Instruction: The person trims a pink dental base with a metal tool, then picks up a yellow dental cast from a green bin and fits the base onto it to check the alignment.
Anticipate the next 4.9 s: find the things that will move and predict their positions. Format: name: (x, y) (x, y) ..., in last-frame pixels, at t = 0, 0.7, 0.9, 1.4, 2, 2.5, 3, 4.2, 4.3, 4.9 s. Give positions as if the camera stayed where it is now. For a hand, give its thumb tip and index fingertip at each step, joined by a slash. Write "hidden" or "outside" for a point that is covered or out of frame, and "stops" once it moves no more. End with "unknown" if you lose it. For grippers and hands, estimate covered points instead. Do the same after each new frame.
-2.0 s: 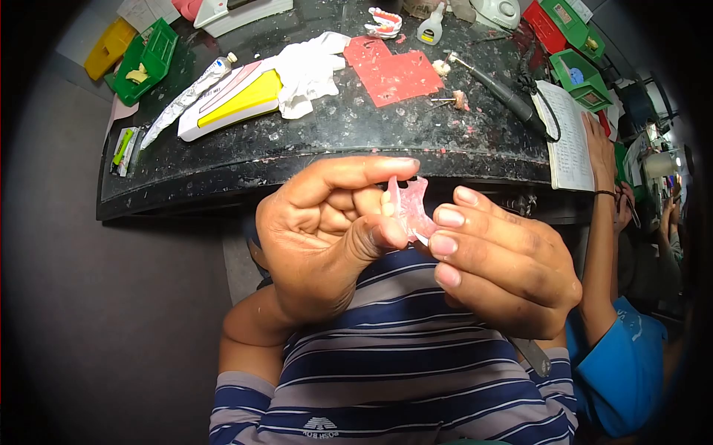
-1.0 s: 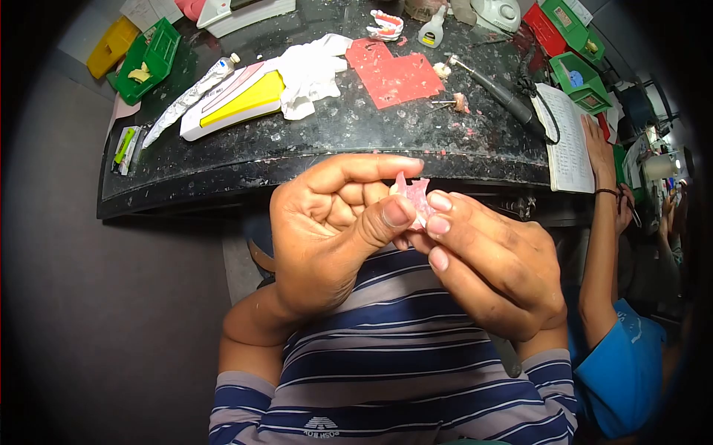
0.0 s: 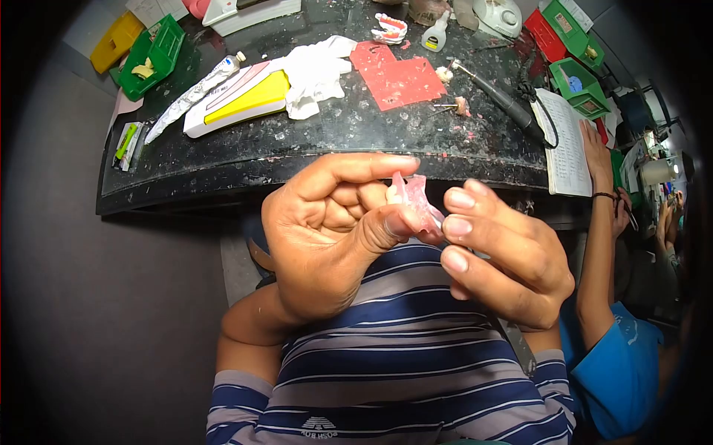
pink dental base: (414, 202) (412, 209) (412, 210) (412, 205) (417, 203) (408, 206) (408, 206) (407, 214) stops
metal scalpel: (505, 325) (495, 340) (494, 340) (492, 331) (537, 327) (521, 319) (533, 322) (500, 237) (499, 233) (499, 228)
left hand: (418, 217)/(401, 157) (405, 229)/(388, 165) (406, 231)/(391, 165) (407, 215)/(392, 164) (412, 220)/(390, 161) (411, 237)/(377, 173) (408, 238)/(377, 178) (408, 276)/(359, 204) (411, 273)/(361, 200) (402, 272)/(357, 200)
right hand: (447, 281)/(453, 253) (442, 276)/(448, 264) (445, 270)/(448, 267) (444, 249)/(449, 244) (492, 322)/(487, 258) (454, 282)/(464, 247) (460, 296)/(467, 255) (504, 240)/(471, 231) (506, 239)/(469, 227) (498, 233)/(467, 222)

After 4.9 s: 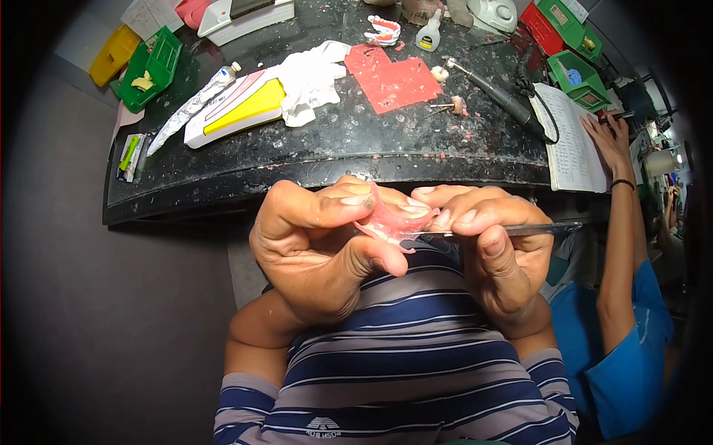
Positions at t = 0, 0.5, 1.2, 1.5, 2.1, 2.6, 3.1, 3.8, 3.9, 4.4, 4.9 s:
pink dental base: (392, 220) (396, 219) (397, 217) (400, 215) (399, 220) (403, 224) (409, 232) (411, 235) (412, 235) (415, 232) (429, 237)
metal scalpel: (490, 231) (503, 222) (505, 221) (508, 213) (566, 235) (522, 240) (496, 236) (490, 235) (491, 233) (496, 218) (565, 236)
left hand: (390, 279)/(345, 208) (396, 274)/(356, 210) (399, 267)/(360, 206) (402, 269)/(361, 205) (398, 275)/(356, 203) (420, 255)/(351, 164) (435, 307)/(377, 221) (435, 298)/(382, 228) (435, 298)/(381, 228) (433, 280)/(396, 222) (429, 260)/(402, 215)
right hand: (489, 237)/(457, 226) (491, 223)/(459, 223) (485, 228)/(461, 219) (485, 217)/(459, 216) (581, 272)/(530, 230) (518, 251)/(497, 223) (487, 246)/(474, 219) (481, 244)/(466, 224) (481, 243)/(465, 224) (507, 218)/(483, 205) (609, 253)/(571, 214)

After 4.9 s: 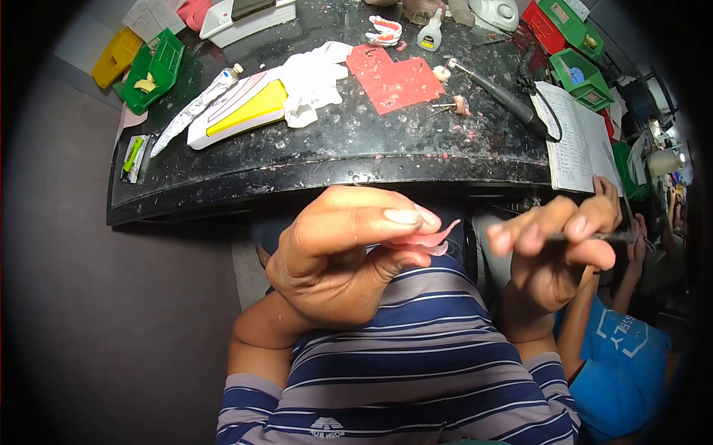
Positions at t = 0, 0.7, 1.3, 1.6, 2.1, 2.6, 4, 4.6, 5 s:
pink dental base: (429, 238) (433, 237) (406, 238) (412, 243) (433, 240) (426, 227) (421, 237) (425, 235) (423, 229)
metal scalpel: (566, 237) (549, 271) (538, 269) (535, 268) (520, 286) (527, 281) (508, 325) (514, 312) (517, 303)
left hand: (429, 260)/(401, 217) (420, 253)/(403, 217) (425, 256)/(380, 215) (424, 260)/(380, 218) (437, 278)/(402, 193) (435, 267)/(416, 180) (424, 279)/(402, 198) (430, 276)/(407, 196) (429, 265)/(410, 187)
right hand: (610, 254)/(571, 215) (538, 306)/(522, 249) (543, 308)/(522, 248) (548, 310)/(514, 250) (529, 345)/(506, 278) (510, 324)/(484, 253) (449, 317)/(449, 276) unknown

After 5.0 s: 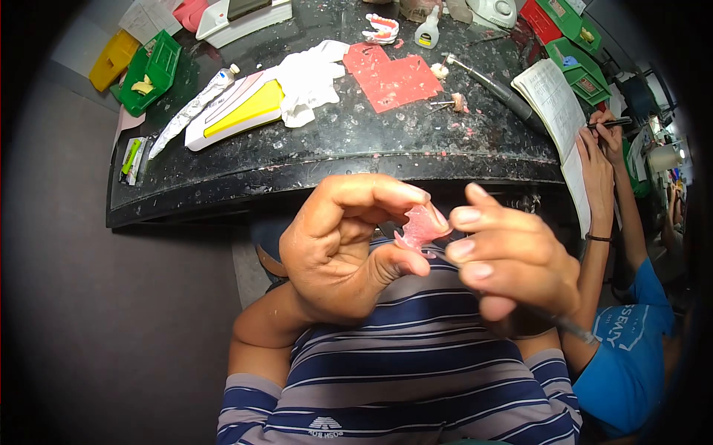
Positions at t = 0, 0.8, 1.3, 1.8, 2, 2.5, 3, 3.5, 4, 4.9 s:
pink dental base: (421, 228) (412, 229) (414, 227) (403, 219) (399, 217) (397, 216) (398, 216) (398, 215) (400, 232) (402, 221)
metal scalpel: (518, 303) (580, 277) (557, 270) (510, 317) (500, 333) (512, 332) (516, 331) (519, 328) (505, 300) (496, 304)
left hand: (427, 265)/(407, 185) (402, 261)/(418, 180) (396, 251)/(391, 179) (376, 225)/(381, 178) (377, 233)/(370, 185) (383, 238)/(366, 188) (382, 237)/(365, 186) (388, 237)/(365, 186) (384, 240)/(351, 193) (389, 232)/(375, 228)
right hand: (483, 330)/(474, 272) (507, 299)/(539, 268) (554, 302)/(545, 236) (472, 325)/(477, 285) (442, 305)/(448, 278) (442, 295)/(447, 271) (443, 297)/(444, 268) (440, 297)/(444, 264) (472, 320)/(472, 278) (458, 302)/(455, 252)

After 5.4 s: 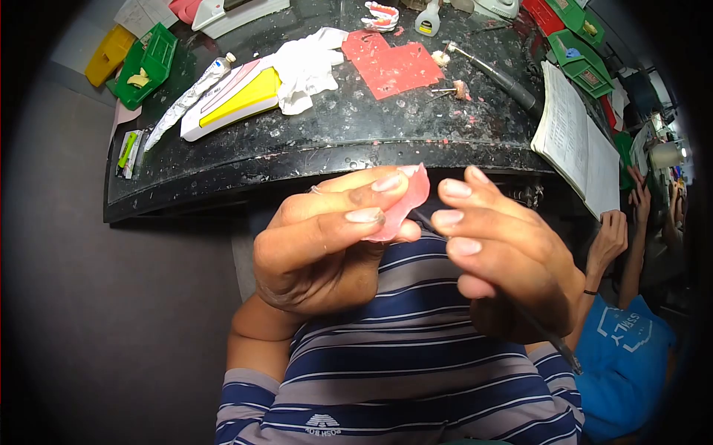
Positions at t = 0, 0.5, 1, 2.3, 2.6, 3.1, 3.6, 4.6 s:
pink dental base: (403, 205) (411, 205) (412, 202) (365, 136) (414, 131) (588, 148) (614, 166) (616, 134)
metal scalpel: (507, 298) (516, 288) (522, 285) (435, 129) (451, 102) (459, 109) (467, 116) (467, 116)
left hand: (390, 222)/(384, 215) (398, 223)/(394, 212) (420, 232)/(381, 206) (361, 145)/(350, 108) (391, 145)/(402, 124) (584, 131)/(603, 127) (590, 34)/(588, 19) (583, 29)/(577, 13)
right hand: (459, 292)/(454, 244) (465, 299)/(459, 245) (481, 280)/(477, 227) (445, 143)/(481, 163) (479, 112)/(481, 105) (592, 143)/(577, 130) (622, 162)/(612, 159) (620, 137)/(614, 132)

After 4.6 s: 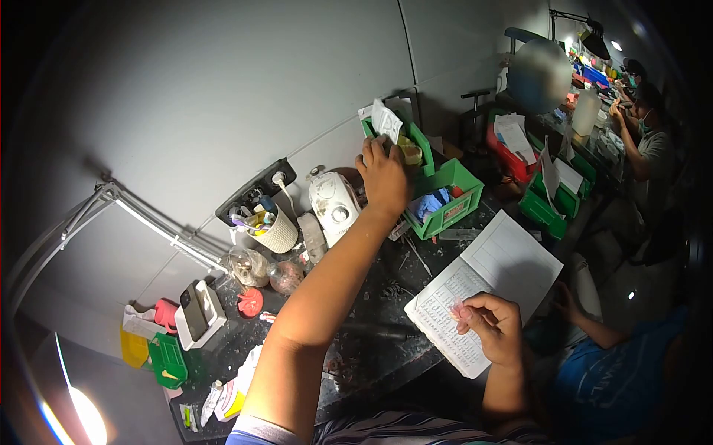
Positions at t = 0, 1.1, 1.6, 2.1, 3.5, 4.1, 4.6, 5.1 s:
pink dental base: (460, 313) (474, 318) (472, 329) (415, 432) outside outside outside hidden
yellow dental cast: hidden hidden (335, 94) (317, 384) outside outside outside outside
white paper slip: (385, 119) (358, 110) (359, 155) hidden hidden hidden hidden hidden
left hand: (411, 166)/(395, 152) (392, 135)/(388, 120) (332, 85)/(331, 93) (286, 369)/(324, 377) outside outside outside outside
right hand: (465, 313)/(459, 310) (479, 315)/(475, 313) (475, 328)/(470, 328) (417, 434)/(424, 432) outside outside outside outside

